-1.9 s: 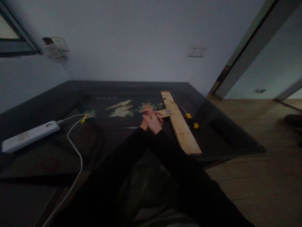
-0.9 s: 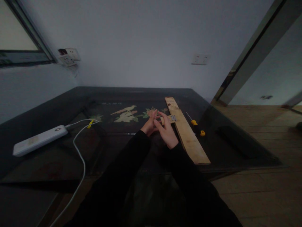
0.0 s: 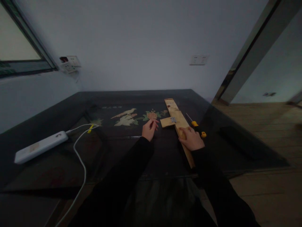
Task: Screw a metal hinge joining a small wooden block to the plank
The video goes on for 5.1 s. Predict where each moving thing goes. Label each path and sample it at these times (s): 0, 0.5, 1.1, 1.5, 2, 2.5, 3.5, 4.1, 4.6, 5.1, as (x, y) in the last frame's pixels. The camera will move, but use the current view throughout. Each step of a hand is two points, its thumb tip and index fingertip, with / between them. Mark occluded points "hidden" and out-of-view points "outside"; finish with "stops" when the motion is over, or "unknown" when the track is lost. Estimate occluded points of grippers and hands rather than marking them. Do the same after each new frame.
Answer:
long wooden plank: (180, 127) (175, 128) (164, 134) (163, 139) (164, 145) (164, 148) stops
small wooden block: (167, 122) (162, 124) (150, 130) (148, 132) stops
metal hinge: (173, 120) (168, 123) (155, 129) (153, 131) (152, 132) (153, 132) (154, 131) stops
left hand: (156, 122)/(158, 123) (152, 132)/(156, 131) (152, 131)/(152, 126) (152, 132)/(152, 126) (154, 139)/(152, 126) (155, 138)/(154, 126) (153, 138)/(152, 127) stops
right hand: (180, 137)/(180, 128) (173, 141)/(173, 132) (161, 153)/(161, 140) (158, 163)/(160, 147) (160, 130)/(159, 123) (158, 129)/(156, 125) (152, 135)/(152, 127) (153, 134)/(154, 128) stops

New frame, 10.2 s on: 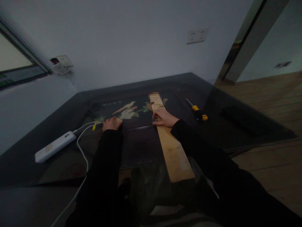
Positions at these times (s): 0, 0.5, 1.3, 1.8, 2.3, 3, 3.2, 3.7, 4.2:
metal hinge: (156, 119) (155, 118) (156, 121) (156, 120) (156, 119) (161, 121) stops
left hand: (122, 122)/(118, 118) (135, 117)/(135, 116) (156, 119)/(154, 122) (156, 119)/(155, 122) unknown
right hand: (153, 124)/(154, 118) (153, 124)/(153, 118) (155, 125)/(155, 116) (156, 124)/(157, 118) (156, 122)/(157, 117) (163, 123)/(163, 118) (164, 125)/(164, 120) stops

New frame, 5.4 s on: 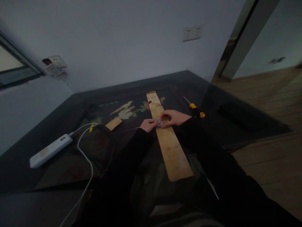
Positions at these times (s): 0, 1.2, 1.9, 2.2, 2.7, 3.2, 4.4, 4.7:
right hand: (163, 127)/(161, 120) (162, 127)/(162, 125) (163, 112)/(162, 110) (162, 116)/(160, 115) (160, 122)/(159, 119) (160, 119)/(160, 118) (157, 120)/(157, 120) (157, 121)/(157, 120)

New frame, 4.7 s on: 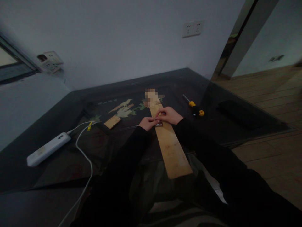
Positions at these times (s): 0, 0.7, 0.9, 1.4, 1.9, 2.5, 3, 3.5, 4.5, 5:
left hand: (161, 121)/(159, 124) (161, 122)/(159, 124) (161, 121)/(159, 124) (162, 121)/(159, 124) (162, 120)/(159, 124) (163, 121)/(159, 123) (161, 122)/(160, 123) (159, 120)/(157, 125) (158, 118)/(156, 124) (157, 116)/(154, 122)
right hand: (156, 119)/(156, 118) (156, 119)/(156, 119) (156, 119)/(156, 118) (159, 107)/(162, 111) (160, 110)/(158, 111) (156, 120)/(157, 120) (156, 127)/(157, 123) (157, 125)/(159, 121) (156, 117)/(157, 117) (161, 106)/(164, 109)

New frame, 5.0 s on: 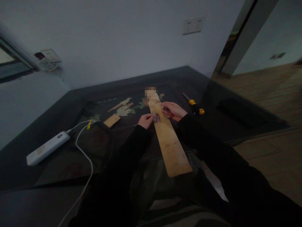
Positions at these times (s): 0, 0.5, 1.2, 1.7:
metal hinge: (156, 118) (149, 116) (109, 130) (110, 131)
left hand: (156, 115)/(154, 121) (147, 114)/(147, 120) (107, 128)/(109, 130) (107, 129)/(106, 133)
right hand: (160, 104)/(164, 108) (158, 109)/(161, 110) (150, 111)/(148, 113) (122, 135)/(121, 135)

